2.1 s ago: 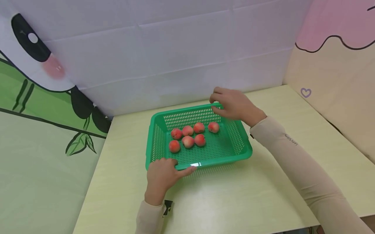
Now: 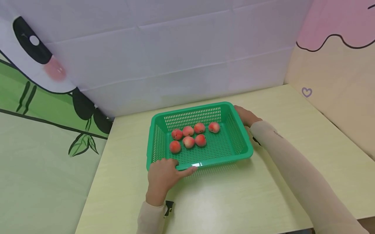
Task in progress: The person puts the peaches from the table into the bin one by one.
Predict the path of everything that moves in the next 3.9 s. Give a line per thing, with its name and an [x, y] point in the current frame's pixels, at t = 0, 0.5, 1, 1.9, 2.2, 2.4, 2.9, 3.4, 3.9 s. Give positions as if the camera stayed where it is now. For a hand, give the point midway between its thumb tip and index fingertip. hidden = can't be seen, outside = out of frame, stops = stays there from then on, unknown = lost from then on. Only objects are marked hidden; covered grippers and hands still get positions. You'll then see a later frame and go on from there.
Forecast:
red-pink peach: hidden hidden hidden [229, 86] [222, 88] [217, 93] [208, 104] [201, 111] [201, 122]

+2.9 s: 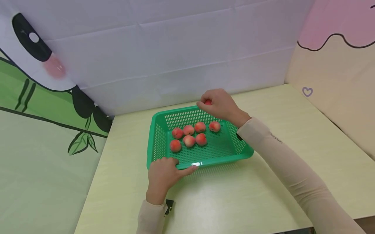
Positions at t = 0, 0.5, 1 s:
red-pink peach: [209, 103] [202, 110] [201, 121]
right hand: [197, 107] [192, 115] [192, 124]

